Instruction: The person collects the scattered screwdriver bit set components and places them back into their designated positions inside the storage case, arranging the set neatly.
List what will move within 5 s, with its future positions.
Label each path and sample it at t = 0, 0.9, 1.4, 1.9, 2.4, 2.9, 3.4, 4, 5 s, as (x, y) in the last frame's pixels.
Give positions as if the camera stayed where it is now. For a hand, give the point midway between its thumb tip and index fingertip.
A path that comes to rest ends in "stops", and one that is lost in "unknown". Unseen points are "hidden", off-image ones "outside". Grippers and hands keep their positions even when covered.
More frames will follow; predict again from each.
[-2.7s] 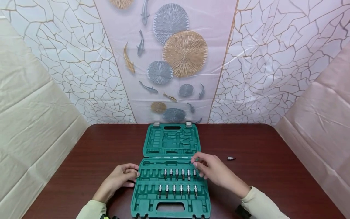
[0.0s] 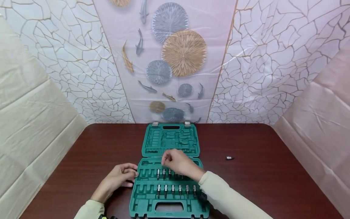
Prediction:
chrome socket with black bit: (230, 158) (230, 158) (230, 158) (230, 158) (228, 158) (221, 154) (206, 157) (182, 160) (159, 166)
right hand: (167, 163) (208, 157) (225, 160) (230, 158) (229, 159) (222, 153) (207, 157) (186, 159) (161, 164)

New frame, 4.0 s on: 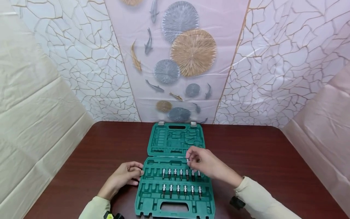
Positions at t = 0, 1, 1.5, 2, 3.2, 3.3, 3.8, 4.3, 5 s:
chrome socket with black bit: (188, 161) (164, 166) (158, 171) (158, 172) (161, 173) stops
right hand: (193, 160) (167, 164) (161, 169) (162, 169) (188, 154) (193, 154) (213, 165) (214, 176) (215, 180)

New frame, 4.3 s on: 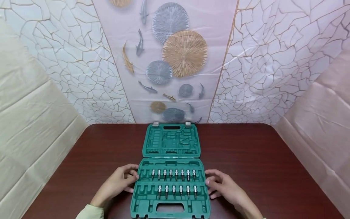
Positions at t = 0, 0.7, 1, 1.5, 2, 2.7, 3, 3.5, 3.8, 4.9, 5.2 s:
green plastic tool case: (171, 170) (173, 170) (178, 171) (188, 171) (192, 171) stops
left hand: (143, 170) (145, 171) (149, 172) (159, 175) (163, 177) (165, 152) (169, 140) (171, 129) (173, 127) (170, 126) (169, 123)
right hand: (208, 175) (210, 179) (216, 179) (226, 178) (231, 179) (226, 148) (216, 136) (211, 126) (210, 125) (213, 126) (214, 123)

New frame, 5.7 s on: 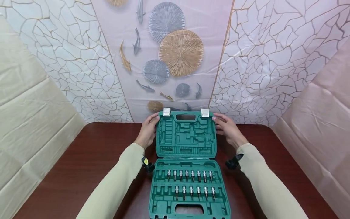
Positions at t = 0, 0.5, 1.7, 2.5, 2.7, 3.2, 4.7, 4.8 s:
green plastic tool case: (187, 165) (186, 161) (184, 152) (186, 156) (187, 158) (187, 161) (188, 169) (188, 169)
left hand: (162, 114) (161, 111) (163, 107) (163, 116) (164, 119) (162, 127) (156, 152) (155, 156)
right hand: (216, 115) (216, 109) (221, 105) (222, 114) (218, 121) (218, 129) (227, 153) (228, 157)

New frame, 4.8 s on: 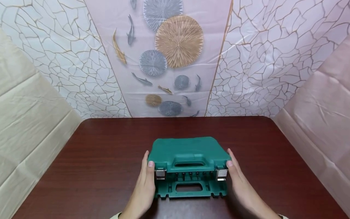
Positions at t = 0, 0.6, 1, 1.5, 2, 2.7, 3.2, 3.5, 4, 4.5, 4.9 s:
left hand: (155, 153) (158, 165) (162, 173) (163, 179) (166, 183) (168, 198) (171, 201) (168, 200) (169, 196) stops
right hand: (230, 152) (228, 164) (224, 174) (225, 183) (222, 183) (222, 201) (220, 196) (220, 193) (218, 198) (215, 208) (216, 197)

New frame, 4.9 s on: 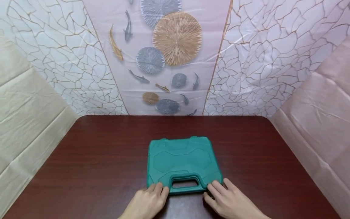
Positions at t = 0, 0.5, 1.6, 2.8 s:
left hand: (165, 193) (168, 179) stops
right hand: (211, 196) (208, 177) stops

